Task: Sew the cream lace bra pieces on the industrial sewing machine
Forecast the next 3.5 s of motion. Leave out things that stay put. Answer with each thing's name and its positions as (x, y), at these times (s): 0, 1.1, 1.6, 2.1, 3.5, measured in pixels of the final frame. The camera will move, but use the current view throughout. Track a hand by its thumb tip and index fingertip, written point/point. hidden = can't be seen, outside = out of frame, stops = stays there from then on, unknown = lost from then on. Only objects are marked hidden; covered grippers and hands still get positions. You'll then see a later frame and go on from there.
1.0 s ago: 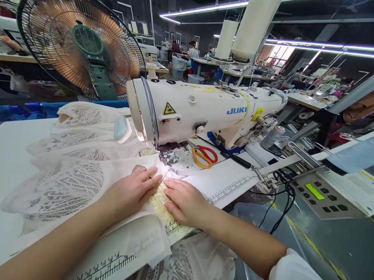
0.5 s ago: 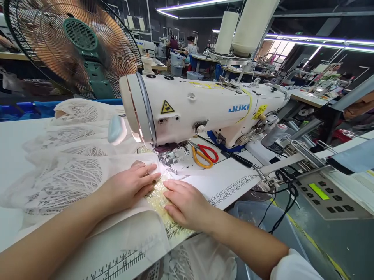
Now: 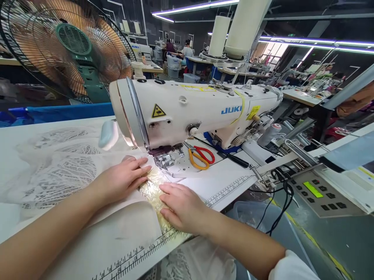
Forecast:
cream lace bra piece: (79, 187) outside (91, 234) (99, 227) (93, 213)
left hand: (147, 177)/(150, 170) outside/(25, 211) (137, 171)/(145, 167) (152, 176)/(152, 173) (151, 176)/(153, 169)
right hand: (160, 212)/(159, 203) (185, 201)/(176, 207) (142, 216)/(150, 199) (143, 218)/(142, 195) (160, 205)/(161, 194)

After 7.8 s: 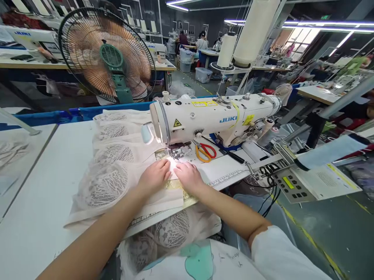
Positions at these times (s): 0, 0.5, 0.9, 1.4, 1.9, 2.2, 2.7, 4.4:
cream lace bra piece: (114, 188) (118, 184) (119, 178) (120, 176) (121, 174) (122, 173) (122, 169) (119, 206)
left hand: (170, 171)/(171, 165) (172, 168)/(173, 162) (169, 164)/(171, 159) (170, 175)/(172, 171) (167, 176)/(170, 172) (166, 174)/(170, 172) (164, 168)/(167, 166) (134, 160)/(138, 158)
right hand: (177, 174)/(175, 175) (182, 180)/(178, 178) (179, 181)/(174, 176) (180, 179)/(175, 175) (181, 178)/(176, 177) (181, 178)/(176, 178) (181, 177)/(177, 178) (181, 171)/(178, 170)

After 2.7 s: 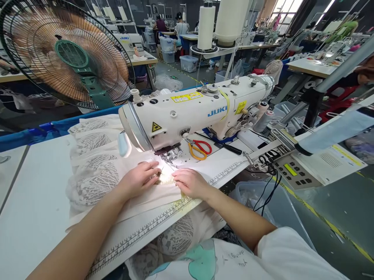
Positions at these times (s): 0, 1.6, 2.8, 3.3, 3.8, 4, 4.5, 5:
cream lace bra piece: (105, 189) (114, 223) (128, 213) (128, 217) (129, 212) (129, 212) (128, 215) (125, 211)
left hand: (156, 177)/(160, 173) (118, 176)/(125, 172) (158, 180)/(161, 174) unknown
right hand: (176, 183)/(172, 184) (175, 176)/(172, 176) (171, 189)/(168, 184) (170, 197)/(167, 192) (170, 190)/(167, 183) stops

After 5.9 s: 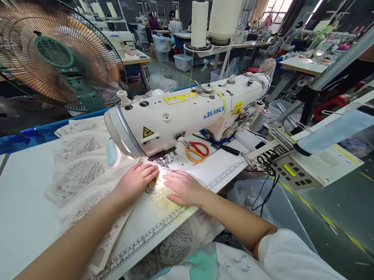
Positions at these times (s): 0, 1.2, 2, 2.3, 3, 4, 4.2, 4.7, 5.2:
cream lace bra piece: (99, 208) (83, 189) stops
cream lace bra piece: (178, 245) (174, 249) (181, 244) (179, 246) (174, 262) (107, 227) (100, 240) (102, 227) (95, 227)
left hand: (151, 178)/(159, 173) (119, 267)/(130, 237) (153, 275)/(161, 252) outside/(154, 258) outside/(154, 271) (52, 229)/(50, 215) (115, 214)/(126, 199) (162, 190)/(159, 177) (160, 177)/(158, 168)
right hand: (166, 198)/(162, 186) (203, 218)/(202, 221) (207, 215)/(205, 217) (208, 224)/(205, 221) (207, 223)/(205, 225) (155, 185)/(155, 190) (153, 186)/(152, 188) (173, 202)/(170, 196) (171, 201)/(168, 193)

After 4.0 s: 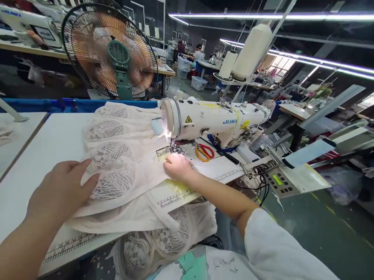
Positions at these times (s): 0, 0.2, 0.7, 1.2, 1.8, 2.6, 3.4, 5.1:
cream lace bra piece: (120, 191) (118, 196) (124, 186) (122, 182) (124, 177) (126, 177) (129, 172) (124, 188)
left hand: (96, 169)/(90, 162) (149, 169)/(151, 166) (175, 170)/(172, 162) (175, 161)/(172, 155) (171, 165)/(174, 163) (168, 166)/(171, 165) (166, 158)/(168, 158) (135, 143)/(138, 145)
right hand: (168, 167)/(167, 171) (167, 167)/(164, 170) (181, 183)/(178, 178) (179, 182)/(177, 176) (173, 177)/(171, 173) (174, 180)/(173, 175) (174, 179)/(173, 176) (179, 165)/(178, 165)

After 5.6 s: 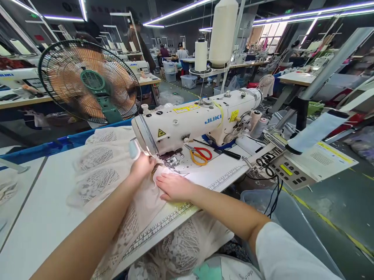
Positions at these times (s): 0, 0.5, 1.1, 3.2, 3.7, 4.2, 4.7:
cream lace bra piece: (129, 222) (122, 222) (126, 220) (123, 205) (112, 197) (106, 193) (106, 193)
cream lace bra piece: (187, 245) (187, 245) (187, 245) (187, 245) (183, 248) (179, 253) (179, 266)
left hand: (158, 160)/(155, 157) (162, 186)/(166, 181) (165, 179)/(166, 176) (158, 172)/(166, 171) (130, 216)/(129, 216) (135, 235)/(141, 213) (151, 277)/(162, 257)
right hand: (159, 199)/(156, 187) (171, 205)/(167, 195) (170, 204)/(167, 187) (170, 202)/(167, 186) (201, 233)/(199, 228) (204, 220)/(196, 218) (208, 245)/(209, 249)

